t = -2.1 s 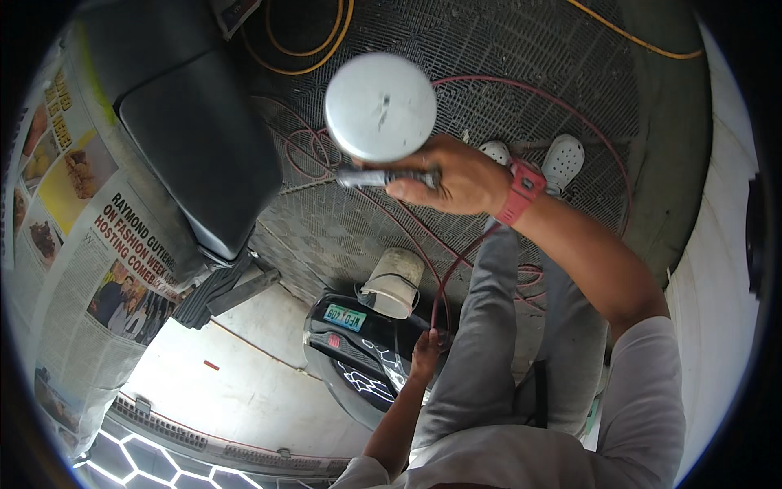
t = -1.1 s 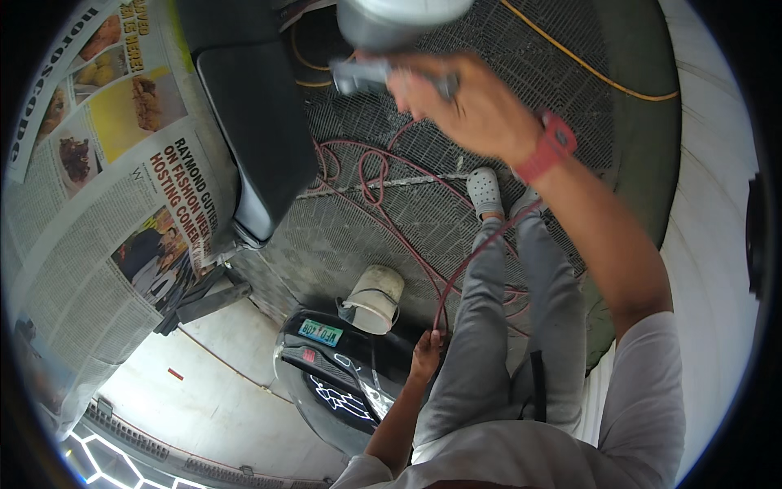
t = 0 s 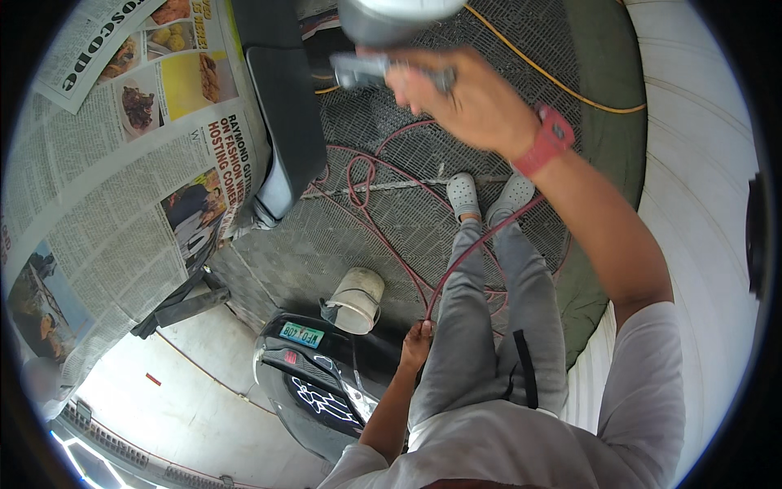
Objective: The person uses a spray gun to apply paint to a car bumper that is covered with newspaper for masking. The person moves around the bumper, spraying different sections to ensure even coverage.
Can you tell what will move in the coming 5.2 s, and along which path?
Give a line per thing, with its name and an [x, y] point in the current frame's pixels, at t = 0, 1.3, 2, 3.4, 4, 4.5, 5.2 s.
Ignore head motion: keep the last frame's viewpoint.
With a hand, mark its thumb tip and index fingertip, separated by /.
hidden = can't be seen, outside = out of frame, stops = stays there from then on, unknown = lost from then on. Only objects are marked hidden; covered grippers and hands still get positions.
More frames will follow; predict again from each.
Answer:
silver paint spray gun: [381, 51] [349, 86] outside [309, 92] outside outside hidden
red air hose: [447, 274] [462, 270] [421, 241] [492, 262] [521, 230] [530, 206] [508, 136]
left hand: [428, 322]/[431, 327] [429, 317]/[432, 321] [397, 293]/[406, 300] [492, 292]/[495, 299] [519, 296]/[526, 302] [532, 290]/[544, 296] [530, 209]/[529, 226]
right hand: [381, 82]/[367, 67] [365, 114]/[356, 113] outside/[350, 17] [302, 151]/[321, 144] [231, 39]/[275, 37] outside outside

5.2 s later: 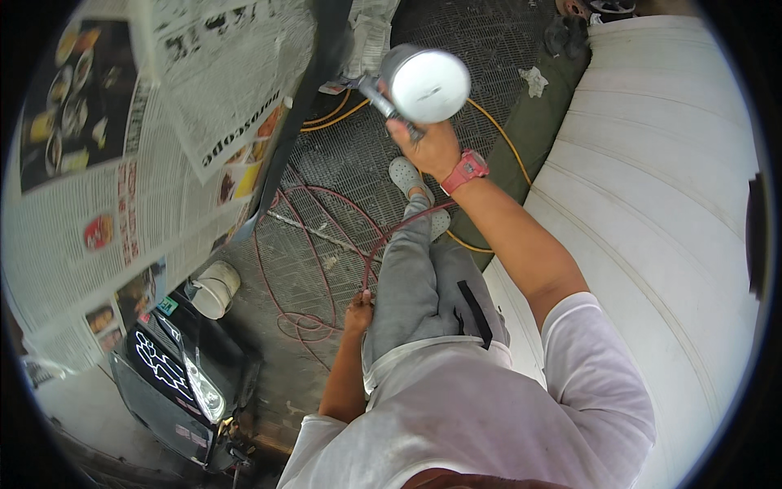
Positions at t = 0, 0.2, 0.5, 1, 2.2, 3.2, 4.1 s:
silver paint spray gun: [403, 95] [376, 112] [409, 105] [341, 144] [401, 92] [428, 5] outside
red air hose: [376, 244] [388, 241] [383, 222] [384, 193] [413, 188] [431, 203] [441, 189]
left hand: [368, 291]/[365, 297] [386, 271]/[367, 269] [407, 267]/[368, 258] [425, 225]/[388, 212] [442, 218]/[413, 208] [440, 252]/[424, 250] [422, 250]/[406, 248]
right hand: [385, 126]/[384, 105] [372, 138]/[378, 127] [394, 129]/[397, 111] [356, 161]/[351, 148] [419, 114]/[410, 98] [440, 31]/[420, 30] outside

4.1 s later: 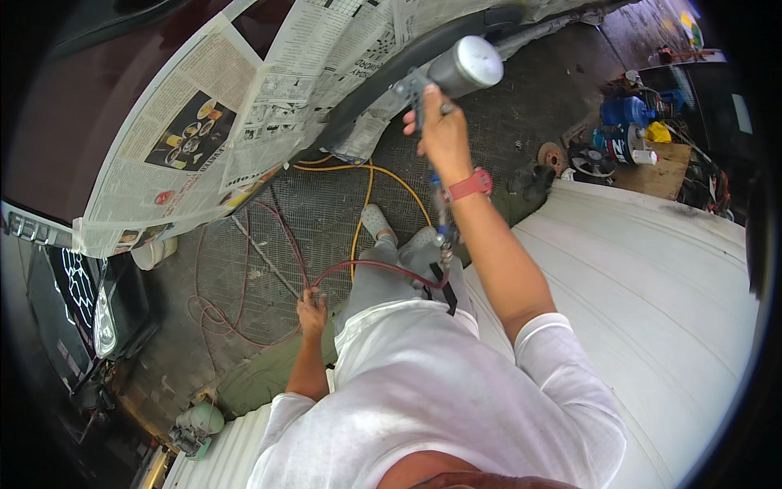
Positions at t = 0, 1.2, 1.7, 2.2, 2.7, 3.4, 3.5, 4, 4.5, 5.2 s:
silver paint spray gun: [434, 79] [573, 26] [554, 39] [552, 40] [567, 34] [392, 144] [381, 144] [533, 66] [569, 52] [541, 61]
red air hose: [357, 262] [489, 195] [491, 175] [477, 175] [472, 205] [394, 273] [398, 280] [427, 237] [471, 195] [454, 180]
left hand: [325, 297]/[315, 290] [454, 253]/[443, 244] [468, 231]/[456, 221] [456, 227]/[443, 222] [438, 250]/[427, 244] [375, 319]/[368, 314] [375, 322]/[367, 316] [393, 288]/[387, 280] [434, 249]/[427, 239] [434, 242]/[421, 234]
right hand: [427, 87]/[411, 104] [580, 23]/[562, 30] [560, 36]/[545, 40] [554, 36]/[541, 44] [572, 38]/[552, 41] [385, 167]/[382, 148] [378, 170]/[373, 155] [536, 77]/[516, 87] [576, 53]/[556, 57] [544, 57]/[528, 61]

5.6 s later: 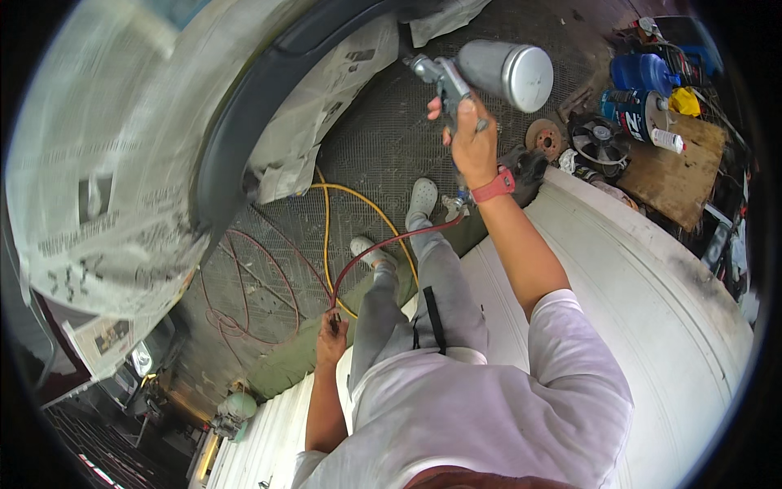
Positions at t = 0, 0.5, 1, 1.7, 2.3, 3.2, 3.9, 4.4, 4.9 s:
silver paint spray gun: [464, 76] [294, 249] [322, 190] [227, 277] [293, 244] [289, 215] [460, 67] [422, 39] [431, 52]
red air hose: [373, 247] [336, 305] [344, 304] [338, 316] [334, 309] [332, 289] [321, 221] [336, 179] [329, 170]
left hand: [345, 320]/[336, 312] [329, 349]/[322, 341] [328, 348]/[322, 340] [335, 351]/[331, 344] [335, 355]/[329, 347] [334, 334]/[325, 323] [304, 294]/[293, 293] [307, 235]/[294, 237] [306, 225]/[292, 228]
right hand: [465, 96]/[447, 73] [289, 274]/[289, 255] [316, 216]/[321, 210] [230, 301]/[232, 276] [284, 264]/[290, 249] [293, 244]/[291, 225] [450, 74]/[436, 70] [409, 47]/[411, 39] [421, 57]/[411, 51]

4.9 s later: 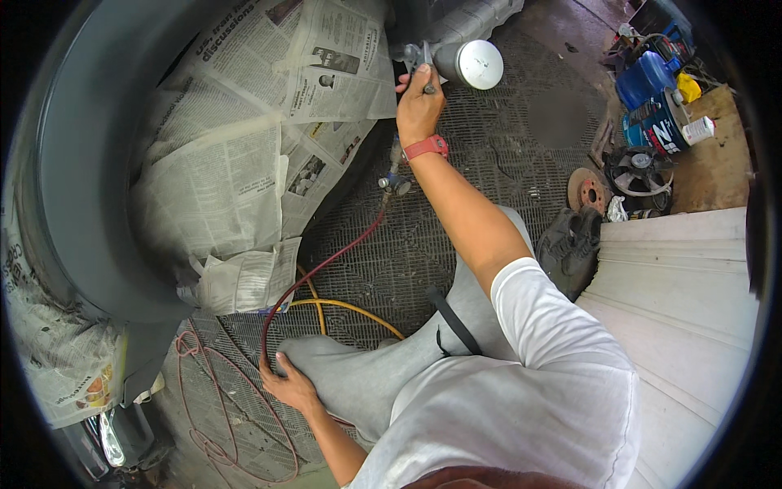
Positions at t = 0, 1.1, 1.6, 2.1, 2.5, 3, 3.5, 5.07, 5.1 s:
silver paint spray gun: [437, 61] [383, 161] [449, 48] [446, 33] [456, 28] [499, 25] [459, 8] [214, 186] [227, 155]
red air hose: [312, 273] [265, 416] [359, 266] [297, 275] [313, 286] [341, 284] [350, 302] [330, 314] [332, 310]
left hand: [279, 354]/[262, 357] [417, 171]/[330, 102] [356, 305]/[341, 301] [269, 357]/[260, 365] [285, 380]/[283, 386] [298, 381]/[300, 384] [307, 378]/[305, 376] [308, 368]/[298, 367] [305, 368]/[294, 367]
right hand: [425, 66]/[411, 71] [375, 216]/[373, 189] [451, 56]/[416, 60] [448, 53]/[402, 61] [472, 44]/[415, 51] [508, 29]/[469, 35] [506, 3]/[429, 4] [250, 239]/[220, 212] [258, 204]/[228, 183]

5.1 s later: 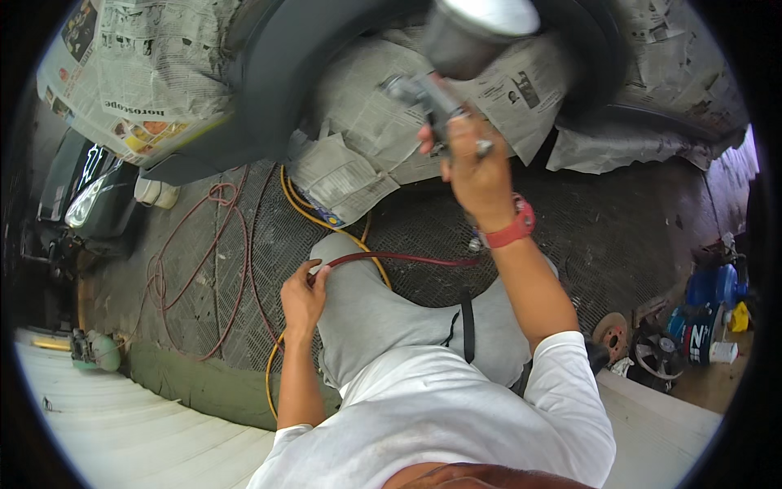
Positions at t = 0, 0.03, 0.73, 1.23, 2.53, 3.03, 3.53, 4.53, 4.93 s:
silver paint spray gun: [446, 79] [472, 73] [555, 32] [305, 70] outside outside [205, 147] [175, 227] [214, 238]
red air hose: [373, 254] [377, 253] [425, 250] [408, 250] [439, 254] [468, 257] [349, 221] [226, 304] [301, 318]
left hand: [332, 268]/[322, 263] [329, 267]/[320, 261] [362, 249]/[355, 244] [348, 252]/[342, 247] [374, 249]/[371, 241] [394, 248]/[392, 238] [339, 229]/[335, 226] [189, 239]/[197, 222] [205, 246]/[228, 238]
right hand: [444, 121]/[425, 97] [472, 108]/[449, 87] [581, 40]/[529, 46] [300, 95]/[310, 86] outside unknown

